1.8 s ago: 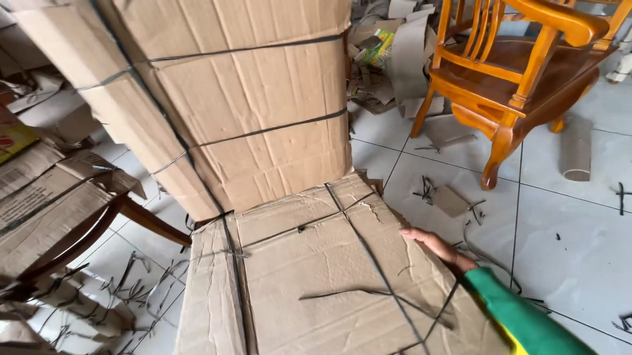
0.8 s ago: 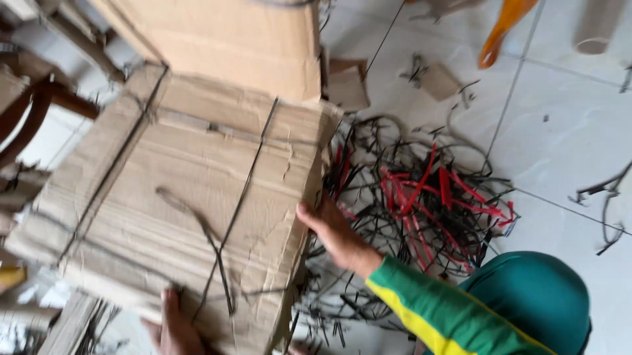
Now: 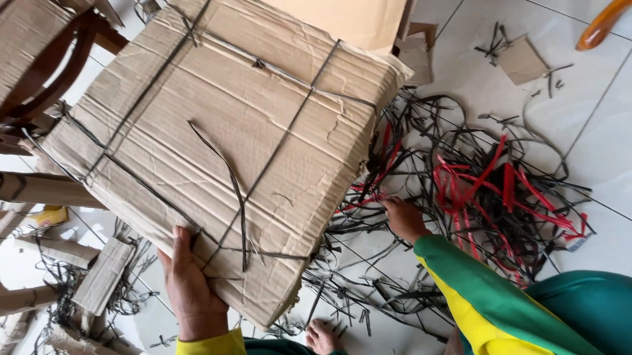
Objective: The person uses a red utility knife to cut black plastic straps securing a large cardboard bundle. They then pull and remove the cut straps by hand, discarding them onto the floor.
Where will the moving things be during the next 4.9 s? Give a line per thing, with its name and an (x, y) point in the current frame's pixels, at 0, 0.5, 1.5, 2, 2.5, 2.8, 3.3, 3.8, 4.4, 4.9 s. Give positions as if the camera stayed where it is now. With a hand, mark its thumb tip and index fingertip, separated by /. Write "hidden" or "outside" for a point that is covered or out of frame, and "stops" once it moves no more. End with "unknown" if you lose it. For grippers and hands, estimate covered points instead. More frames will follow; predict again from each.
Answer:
long black plastic strap: (380, 200) (390, 199) outside (511, 158) (407, 250) (414, 242) (411, 232) (408, 231) (409, 234) (401, 232)
left hand: (176, 231)/(171, 221) (180, 229)/(172, 222) (362, 238)/(372, 243) (372, 244)/(388, 236) (404, 255)/(411, 242) (401, 245)/(401, 232) (401, 239)/(401, 228) (396, 236)/(397, 231) (400, 238)/(402, 227) (392, 243)/(394, 246)
right hand: (390, 212)/(380, 204) (405, 200)/(412, 209) outside (542, 159)/(525, 142) (426, 240)/(404, 236) (424, 238)/(420, 234) (422, 232)/(423, 239) (419, 233)/(420, 234) (414, 232)/(416, 236) (408, 241)/(404, 234)

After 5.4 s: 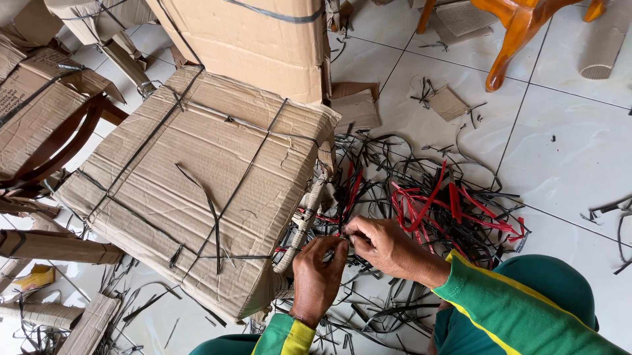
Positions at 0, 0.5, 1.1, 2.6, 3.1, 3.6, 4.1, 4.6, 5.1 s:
long black plastic strap: (345, 236) (342, 234) (346, 236) (361, 208) (384, 188) (414, 184) (399, 225) (414, 199) (373, 244)
left hand: (344, 244)/(343, 242) (334, 238)/(339, 239) (337, 237)/(342, 240) (315, 230)/(318, 232) (291, 230)/(296, 229) (305, 243)/(290, 235) (310, 233)/(321, 239) (320, 235)/(311, 229) (365, 246)/(375, 254)
right hand: (357, 239)/(351, 236) (354, 240)/(354, 241) (354, 242)/(353, 243) (382, 197)/(385, 206) (425, 168)/(419, 178) (439, 190)/(429, 184) (420, 224)/(414, 228) (442, 201)/(440, 209) (380, 239)/(378, 247)

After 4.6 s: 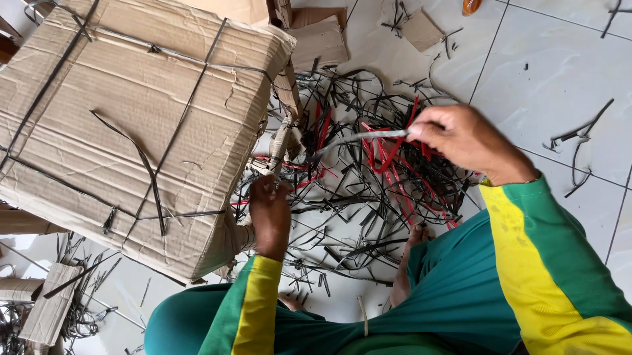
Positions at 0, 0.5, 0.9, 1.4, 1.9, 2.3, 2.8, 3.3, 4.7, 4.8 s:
long black plastic strap: (380, 135) (339, 187) (327, 180) (336, 179) (313, 174) (309, 180) (319, 184) (313, 183) (312, 177) (319, 179)
left hand: (282, 181)/(272, 175) (330, 190)/(342, 197) (329, 186)/(341, 184) (322, 188)/(326, 190) (314, 180)/(313, 176) (305, 181)/(307, 179) (324, 187)/(325, 193) (319, 189)/(322, 191) (311, 189)/(302, 174) (311, 194)/(312, 183)
right hand: (410, 135)/(408, 144) (345, 181)/(344, 189) (337, 178)/(330, 170) (352, 170)/(351, 175) (324, 185)/(328, 193) (320, 185)/(323, 187) (326, 179)/(326, 185) (323, 185)/(316, 179) (322, 176)/(325, 175) (327, 171)/(329, 173)

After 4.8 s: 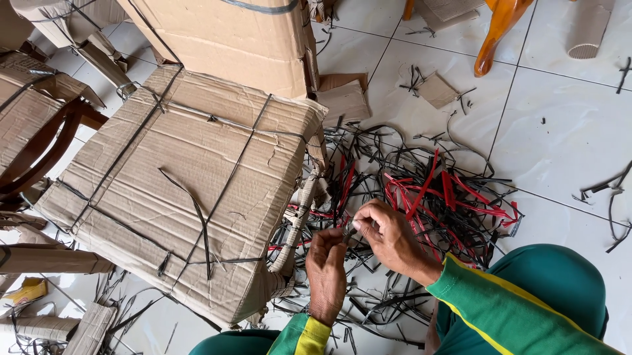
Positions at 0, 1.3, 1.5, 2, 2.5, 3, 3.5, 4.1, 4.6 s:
long black plastic strap: (348, 230) (364, 233) (364, 231) (354, 233) (367, 229) (345, 247) (345, 238) (347, 232) (347, 232)
left hand: (341, 244)/(341, 234) (361, 249)/(367, 239) (359, 242)/(363, 247) (358, 243)/(360, 250) (364, 246)/(368, 250) (340, 229)/(339, 230) (333, 225)/(343, 224) (345, 235)/(352, 234) (348, 237)/(353, 240)
right hand: (355, 223)/(358, 225) (363, 216)/(362, 220) (365, 211)/(363, 216) (354, 226)/(361, 233) (368, 209)/(367, 214) (352, 256)/(353, 262) (352, 248)/(353, 255) (354, 239)/(362, 246) (360, 239)/(364, 243)

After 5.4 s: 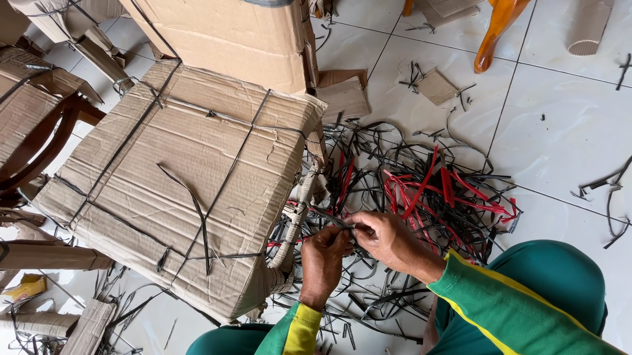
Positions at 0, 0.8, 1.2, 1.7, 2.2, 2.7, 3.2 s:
long black plastic strap: (345, 226) (352, 223) (430, 199) (471, 183) (475, 157) (359, 253) (360, 199)
left hand: (345, 230)/(352, 234) (321, 226)/(326, 223) (336, 231)/(333, 241) (316, 243)/(313, 252) (294, 247)/(298, 255) (359, 254)/(363, 261) (298, 217)/(300, 208)
right hand: (354, 232)/(346, 224) (389, 192)/(386, 199) (443, 146)/(444, 137) (506, 118)/(511, 114) (567, 114)/(567, 116) (376, 255)/(364, 215) (409, 196)/(399, 214)

